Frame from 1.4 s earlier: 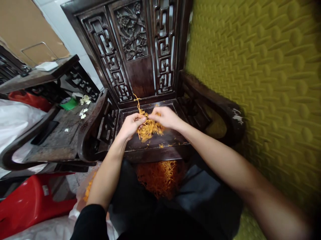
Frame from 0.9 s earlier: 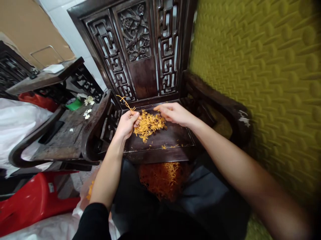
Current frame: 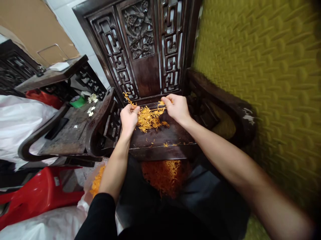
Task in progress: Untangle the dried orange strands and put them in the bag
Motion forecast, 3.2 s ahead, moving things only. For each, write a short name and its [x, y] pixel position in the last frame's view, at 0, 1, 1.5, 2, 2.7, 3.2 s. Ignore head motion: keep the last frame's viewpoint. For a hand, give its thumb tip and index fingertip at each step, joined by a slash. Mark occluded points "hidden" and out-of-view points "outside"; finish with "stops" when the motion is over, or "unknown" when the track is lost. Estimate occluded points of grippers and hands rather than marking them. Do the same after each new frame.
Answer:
left hand: [138, 106]/[137, 109] [142, 102]/[139, 107] [144, 102]/[141, 107] unknown
right hand: [163, 96]/[163, 103] [150, 115]/[150, 117] [151, 115]/[157, 119] [157, 113]/[161, 121] [152, 111]/[153, 118] [160, 119]/[156, 118]

